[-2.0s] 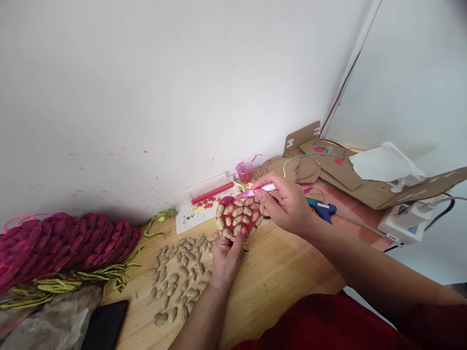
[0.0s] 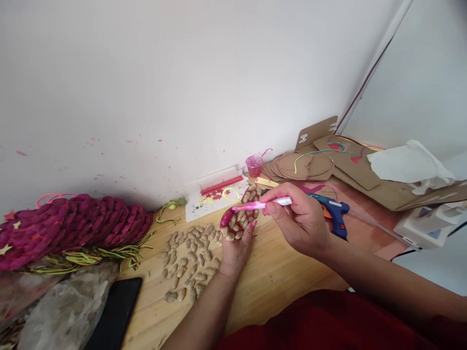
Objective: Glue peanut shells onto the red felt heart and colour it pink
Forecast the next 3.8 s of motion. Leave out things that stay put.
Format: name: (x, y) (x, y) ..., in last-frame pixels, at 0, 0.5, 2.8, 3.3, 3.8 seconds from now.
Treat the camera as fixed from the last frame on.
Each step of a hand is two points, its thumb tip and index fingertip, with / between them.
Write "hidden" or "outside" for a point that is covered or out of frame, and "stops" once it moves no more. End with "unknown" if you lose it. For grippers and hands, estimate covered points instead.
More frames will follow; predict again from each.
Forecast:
left hand: (257, 220)/(247, 210) (253, 219)/(243, 210) (251, 222)/(245, 215) (250, 224)/(244, 227) (253, 220)/(248, 223)

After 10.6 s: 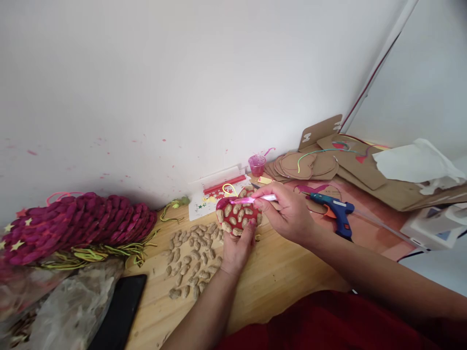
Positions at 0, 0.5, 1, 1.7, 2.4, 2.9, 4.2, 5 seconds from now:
pink and white brush: (253, 199) (252, 200) (253, 197) (260, 195) (257, 195) (258, 195) (258, 192) (280, 146)
right hand: (259, 200)/(255, 198) (257, 200)/(254, 199) (258, 198)/(255, 197) (264, 194)/(260, 193) (260, 194)/(257, 195) (261, 196)/(258, 196) (262, 191)/(259, 190) (280, 142)/(280, 142)

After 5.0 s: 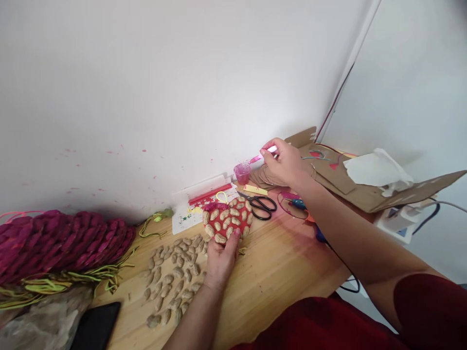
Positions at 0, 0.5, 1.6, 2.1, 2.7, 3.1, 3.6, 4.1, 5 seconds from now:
pink and white brush: (261, 156) (244, 167) (251, 168) (235, 208) (231, 221) (233, 214) (234, 216) (235, 223) (236, 212)
left hand: (240, 229)/(239, 233) (241, 229)/(241, 233) (239, 228)/(241, 229) (239, 230)/(244, 229) (239, 231)/(241, 245) (240, 231)/(243, 240) (238, 232)/(237, 247) stops
right hand: (261, 152)/(261, 152) (242, 164)/(241, 163) (254, 157)/(253, 164) (240, 207)/(236, 206) (235, 219)/(231, 222) (237, 215)/(234, 217) (240, 220)/(234, 221) (238, 225)/(233, 227) (241, 213)/(236, 216)

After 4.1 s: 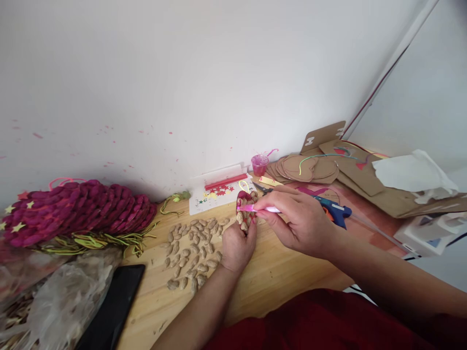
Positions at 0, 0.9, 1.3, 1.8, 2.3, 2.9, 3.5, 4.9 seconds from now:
pink and white brush: (258, 208) (261, 198) (263, 190) (267, 185) (265, 187) (266, 187) (259, 198) (262, 193)
left hand: (254, 219)/(249, 234) (254, 220)/(251, 233) (254, 220)/(252, 231) (254, 219)/(254, 226) (254, 219)/(254, 224) (254, 219)/(254, 224) (257, 219)/(261, 216) (260, 219)/(263, 217)
right hand: (261, 210)/(257, 212) (265, 199)/(260, 202) (266, 190)/(263, 191) (270, 183)/(267, 184) (269, 182)/(267, 184) (270, 182)/(267, 184) (265, 199)/(262, 198) (268, 192)/(265, 192)

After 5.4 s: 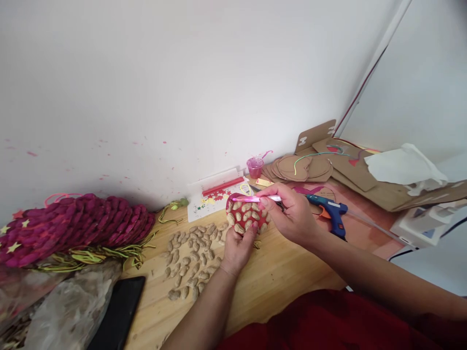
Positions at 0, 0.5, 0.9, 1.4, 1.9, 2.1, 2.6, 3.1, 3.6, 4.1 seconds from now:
pink and white brush: (257, 198) (252, 210) (254, 200) (254, 194) (252, 196) (253, 195) (252, 196) (250, 215) (252, 199) (253, 193)
left hand: (256, 223)/(259, 219) (255, 222)/(259, 226) (255, 222)/(260, 219) (256, 222)/(259, 216) (256, 222)/(260, 216) (256, 222)/(260, 216) (256, 222)/(259, 216) (252, 223)/(252, 234) (255, 221)/(256, 218) (254, 221)/(254, 215)
right hand: (262, 199)/(259, 199) (259, 212)/(253, 211) (260, 199)/(256, 198) (258, 196)/(254, 195) (258, 196)/(254, 195) (258, 195)/(253, 195) (258, 196)/(254, 195) (252, 222)/(246, 220) (257, 199)/(254, 199) (258, 191)/(255, 190)

